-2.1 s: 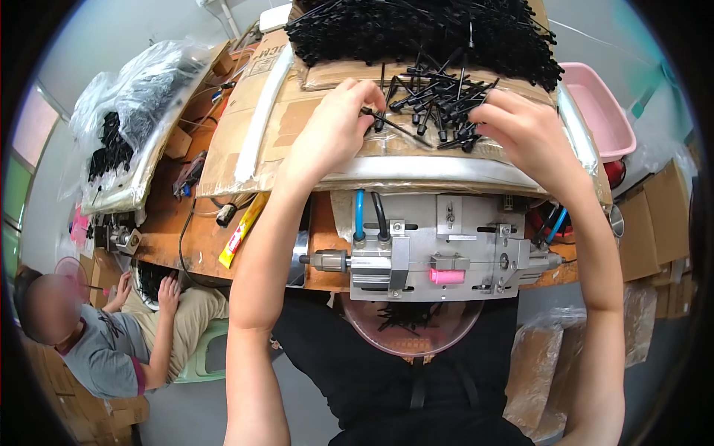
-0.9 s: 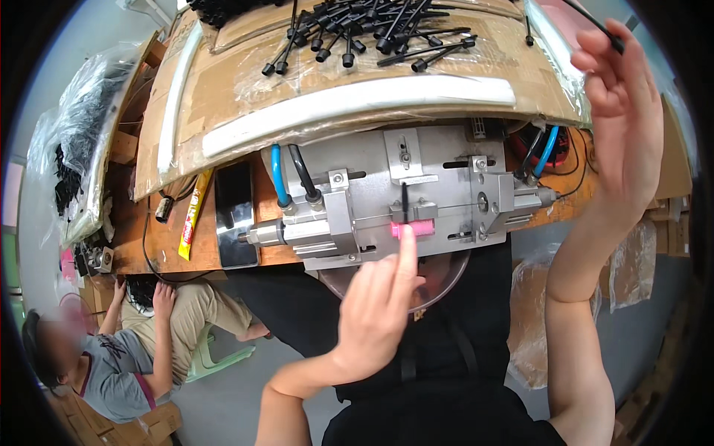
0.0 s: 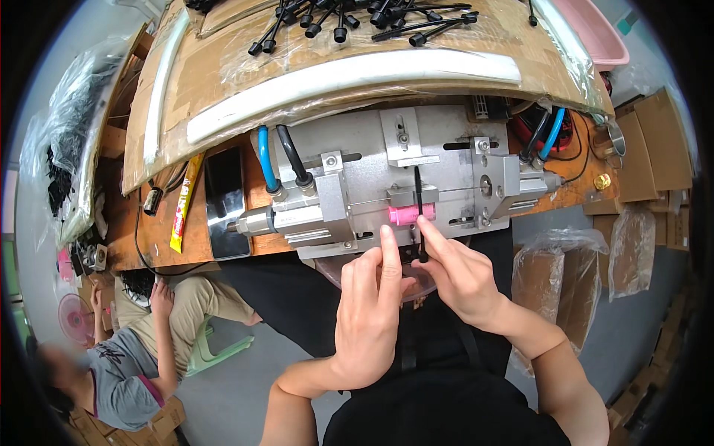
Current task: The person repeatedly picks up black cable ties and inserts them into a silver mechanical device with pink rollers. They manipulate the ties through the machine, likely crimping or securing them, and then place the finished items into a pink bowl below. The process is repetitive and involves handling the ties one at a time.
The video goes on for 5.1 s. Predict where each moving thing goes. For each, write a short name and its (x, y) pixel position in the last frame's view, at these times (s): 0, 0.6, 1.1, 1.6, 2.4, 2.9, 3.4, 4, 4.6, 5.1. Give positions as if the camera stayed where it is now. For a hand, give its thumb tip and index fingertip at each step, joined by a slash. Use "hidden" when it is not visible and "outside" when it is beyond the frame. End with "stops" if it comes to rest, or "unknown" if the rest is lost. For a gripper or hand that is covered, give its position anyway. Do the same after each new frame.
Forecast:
black cable tie: hidden (343, 29) (386, 120) (413, 193) hidden hidden hidden hidden hidden hidden
black cable tie: hidden (384, 13) (477, 13) (573, 39) (416, 210) hidden hidden hidden hidden hidden
black cable tie: hidden hidden hidden hidden hidden (332, 26) (225, 5) (423, 192) (417, 218) hidden
black cable tie: (437, 30) (437, 30) (437, 30) (437, 30) (437, 30) (421, 37) (499, 37) (613, 67) (424, 212) (419, 213)
left hand: (400, 283)/(393, 224) (340, 41)/(346, 19) outside (405, 262)/(417, 209) (397, 285)/(391, 229) (325, 28)/(330, 9) (245, 30)/outside (412, 254)/(420, 203) (399, 281)/(388, 230) (404, 290)/(397, 240)
right hand: (422, 260)/(424, 213) (421, 27)/(396, 7) unknown

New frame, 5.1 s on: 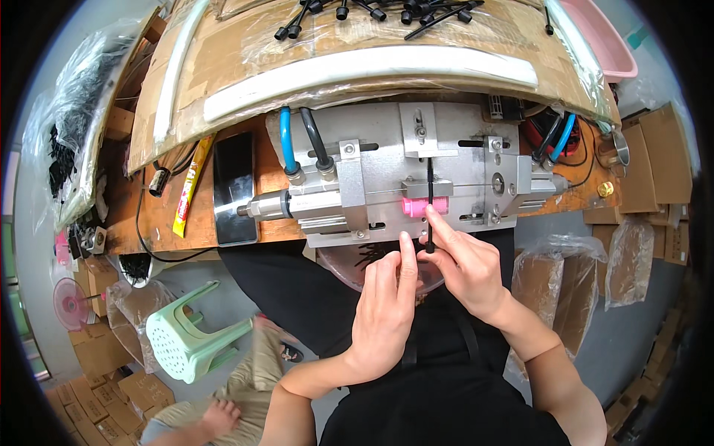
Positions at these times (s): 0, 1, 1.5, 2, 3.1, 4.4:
black cable tie: hidden hidden (343, 13) hidden (421, 249) hidden
black cable tie: hidden hidden (441, 15) hidden (426, 205) hidden
left hand: (411, 284)/(408, 232) (424, 298)/(419, 283) (342, 24)/(355, 3) outside (401, 279)/(412, 218) (303, 57)/(307, 0)
right hand: (425, 251)/(429, 203) (496, 118)/(492, 93) (448, 12)/(438, 0) unknown

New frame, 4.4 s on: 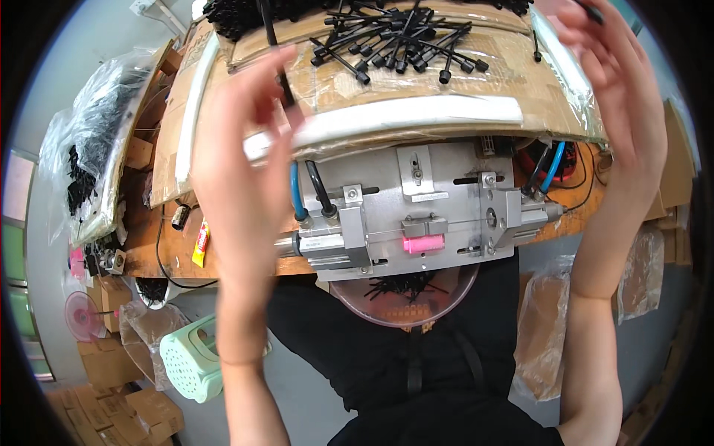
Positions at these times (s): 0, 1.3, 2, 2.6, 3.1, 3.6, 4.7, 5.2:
black cable tie: (274, 50) (215, 88) (208, 93) (424, 228) (425, 248) hidden hidden hidden
black cable tie: (589, 11) (432, 238) hidden hidden hidden hidden hidden hidden
black cable tie: hidden hidden hidden (575, 89) (448, 241) (423, 245) hidden hidden
black cable tie: hidden hidden hidden hidden hidden hidden (598, 63) (533, 142)
left hand: (295, 119)/(293, 65) (307, 228)/(303, 174) (195, 126)/(201, 108) (417, 283)/(425, 236) (421, 300)/(415, 249) (359, 193)/(363, 132) (407, 297)/(421, 254) (407, 294)/(418, 244)
right hand: (608, 11)/outside (435, 287)/(431, 239) (506, 32)/(496, 19) (610, 141)/(591, 105) (443, 286)/(450, 246) (454, 217)/(445, 173) (618, 85)/(594, 64) (505, 244)/(521, 200)

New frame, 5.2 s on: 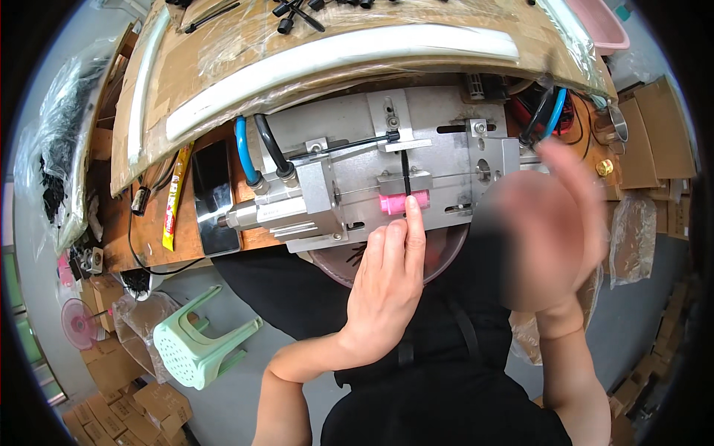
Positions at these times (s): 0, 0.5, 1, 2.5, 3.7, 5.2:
black cable tie: (346, 145) (346, 145) (310, 122) (417, 172) (410, 179) hidden
black cable tie: (547, 84) (417, 200) hidden hidden hidden hidden
black cable tie: hidden hidden hidden (614, 53) (488, 222) hidden
left hand: (398, 257)/(410, 199) (381, 265)/(384, 202) (375, 147)/(376, 133) (424, 247)/(421, 188) (415, 250)/(411, 200) (517, 269)/(508, 282)
right hand: (513, 201)/(534, 148) (420, 250)/(417, 200) (479, 176)/(490, 121) (616, 132)/(608, 90) (447, 295)/(456, 271) (551, 215)/(560, 207)

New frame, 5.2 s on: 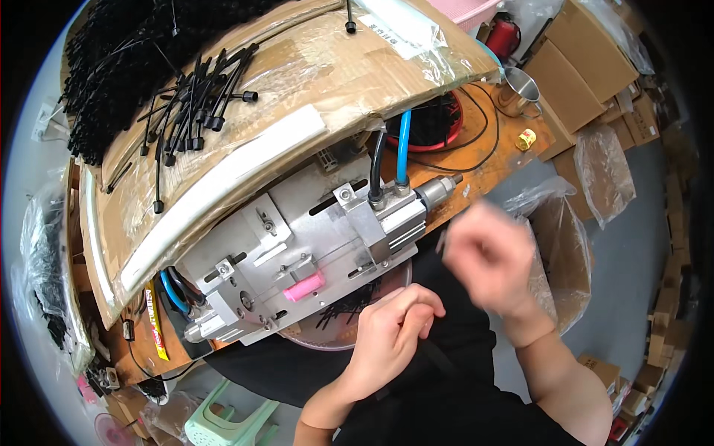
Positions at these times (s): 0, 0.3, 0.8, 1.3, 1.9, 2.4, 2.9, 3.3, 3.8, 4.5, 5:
black cable tie: hidden hidden (154, 177) (129, 222) (312, 258) (310, 302) hidden hidden hidden hidden hidden
black cable tie: hidden hidden hidden hidden (342, 26) (316, 276) hidden hidden hidden hidden hidden
black cable tie: hidden hidden hidden hidden hidden hidden (166, 149) (196, 199) (247, 265) hidden hidden
black cable tie: hidden hidden hidden hidden hidden hidden hidden (245, 104) (279, 160) (340, 255) (313, 281)
black cable tie: hidden hidden hidden hidden hidden hidden hidden (173, 155) (173, 155) (173, 155) (199, 190)
left hand: (433, 304)/(432, 316) (413, 315)/(416, 309) (158, 179)/(156, 171) (174, 278)/(151, 246) (334, 318)/(314, 274) (327, 344)/(289, 305) (166, 158)/(163, 145) (151, 206)/(159, 190) (289, 319)/(252, 282) (299, 298)/(268, 249) (246, 286)/(214, 248)
right hand: (442, 245)/(447, 234) (437, 111)/(447, 98) (270, 90)/(253, 88) outside (393, 160)/(355, 81) (342, 311)/(315, 285) (232, 117)/(208, 107) (248, 106)/(241, 98) outside (357, 299)/(334, 265) (345, 316)/(315, 274)

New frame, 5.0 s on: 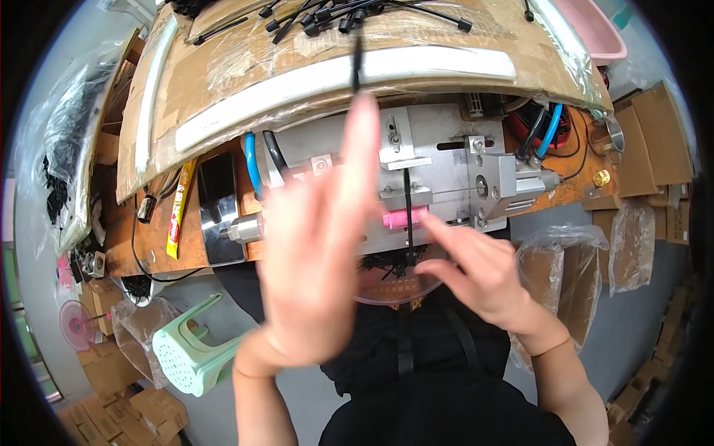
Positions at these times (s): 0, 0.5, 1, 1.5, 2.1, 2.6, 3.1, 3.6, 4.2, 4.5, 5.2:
black cable tie: (357, 65) (400, 198) hidden hidden hidden hidden hidden hidden hidden hidden hidden
black cable tie: hidden hidden (305, 27) (342, 96) (386, 193) (404, 194) hidden hidden hidden hidden hidden
black cable tie: hidden hidden hidden hidden (583, 11) (594, 62) (403, 208) hidden hidden hidden hidden
black cable tie: hidden hidden hidden hidden (164, 117) (164, 117) (173, 100) (403, 207) (404, 229) (404, 229) hidden
black cable tie: (433, 14) (433, 14) (433, 14) (433, 14) (433, 14) (433, 14) (433, 14) (429, 125) (418, 219) (412, 214) (409, 210)
black cable tie: hidden hidden hidden hidden hidden hidden hidden hidden hidden (264, 39) (397, 204)
left hand: (356, 193)/(355, 129) (409, 264)/(410, 209) (296, 39)/(302, 34) (287, 46)/outside (376, 261)/(386, 206) (402, 266)/(408, 210) (185, 101)/(179, 97) (400, 272)/(406, 220) (251, 49)/(267, 13) (262, 48)/(263, 40) (395, 274)/(399, 223)
right hand: (421, 265)/(423, 209) (479, 209)/(490, 164) (454, 5)/outside unknown

